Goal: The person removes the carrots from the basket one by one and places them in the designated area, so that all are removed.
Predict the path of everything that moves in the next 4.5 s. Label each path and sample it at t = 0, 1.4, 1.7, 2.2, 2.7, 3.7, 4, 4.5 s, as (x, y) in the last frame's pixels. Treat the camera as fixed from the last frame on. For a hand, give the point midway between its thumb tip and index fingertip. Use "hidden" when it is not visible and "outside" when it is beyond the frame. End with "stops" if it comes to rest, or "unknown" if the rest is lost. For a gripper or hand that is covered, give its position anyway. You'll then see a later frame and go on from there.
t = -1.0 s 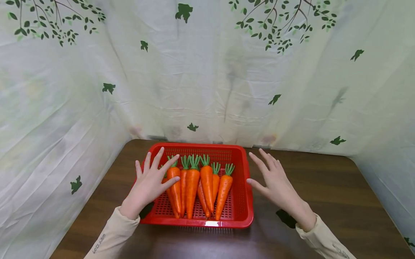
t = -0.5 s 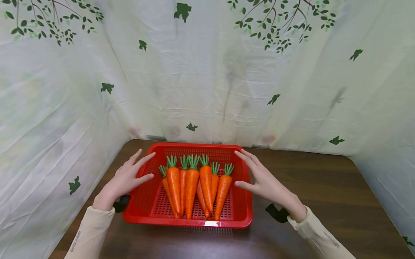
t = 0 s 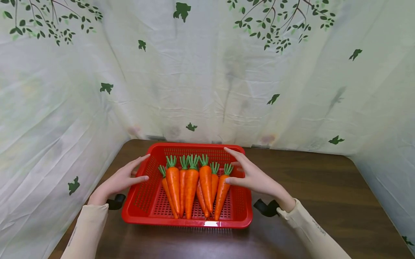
orange carrot with green top: (206, 184) (206, 184) (206, 184) (203, 186) (202, 184) (214, 177) (224, 176) (246, 176)
right hand: (219, 163) (198, 172) (196, 174) (194, 176) (192, 175) (207, 164) (218, 163) (241, 162)

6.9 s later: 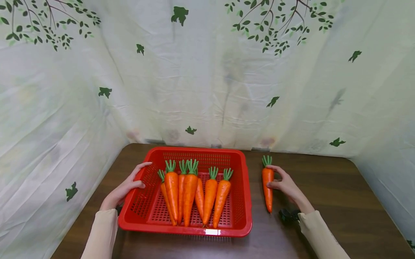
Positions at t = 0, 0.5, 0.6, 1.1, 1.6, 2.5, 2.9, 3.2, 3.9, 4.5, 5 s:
right hand: (261, 174) (259, 172) (259, 172) (259, 172) (262, 171) (252, 159) (239, 159) (226, 160) (197, 171) (188, 175) (181, 182)

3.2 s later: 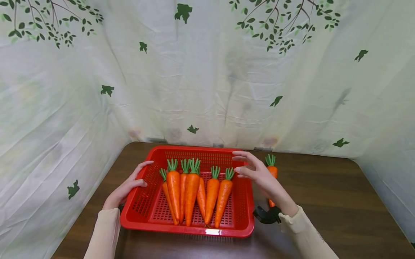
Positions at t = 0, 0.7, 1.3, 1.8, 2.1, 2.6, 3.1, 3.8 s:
orange carrot with green top: (191, 191) (191, 191) (191, 191) (191, 191) (191, 192) (193, 186) (201, 179) (222, 176)
right hand: (228, 160) (199, 170) (190, 175) (183, 182) (181, 184) (185, 177) (194, 166) (216, 162)

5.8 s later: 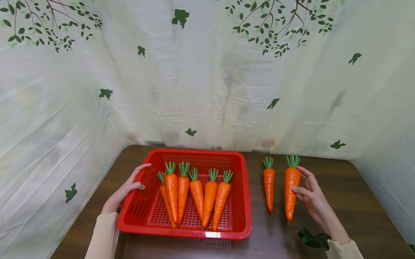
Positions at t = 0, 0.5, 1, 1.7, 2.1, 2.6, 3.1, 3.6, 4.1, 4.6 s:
orange carrot with green top: (291, 189) (289, 189) (285, 190) (282, 188) stops
right hand: (288, 176) (285, 178) (281, 179) (275, 178) (275, 178) (276, 175) (279, 169) (269, 167) (256, 166) (237, 165)

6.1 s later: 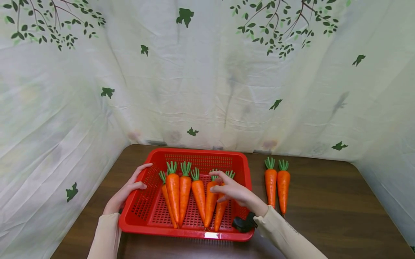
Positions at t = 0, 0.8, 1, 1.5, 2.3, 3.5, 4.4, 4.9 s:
orange carrot with green top: (211, 199) (211, 199) (209, 199) (209, 199) (205, 199) (207, 190) (223, 185) (241, 186)
right hand: (204, 181) (201, 184) (200, 186) (198, 188) (197, 190) (198, 179) (216, 172) (235, 173)

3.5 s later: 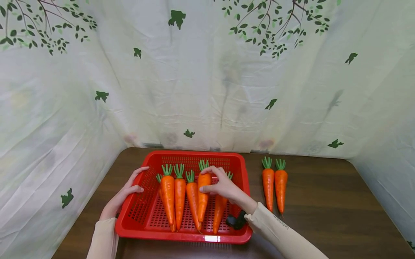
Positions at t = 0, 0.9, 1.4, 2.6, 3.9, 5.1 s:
orange carrot with green top: (204, 191) (219, 186) (238, 187) (279, 192) (301, 191) (296, 191)
right hand: (195, 181) (212, 173) (231, 174) (275, 179) (298, 179) (290, 180)

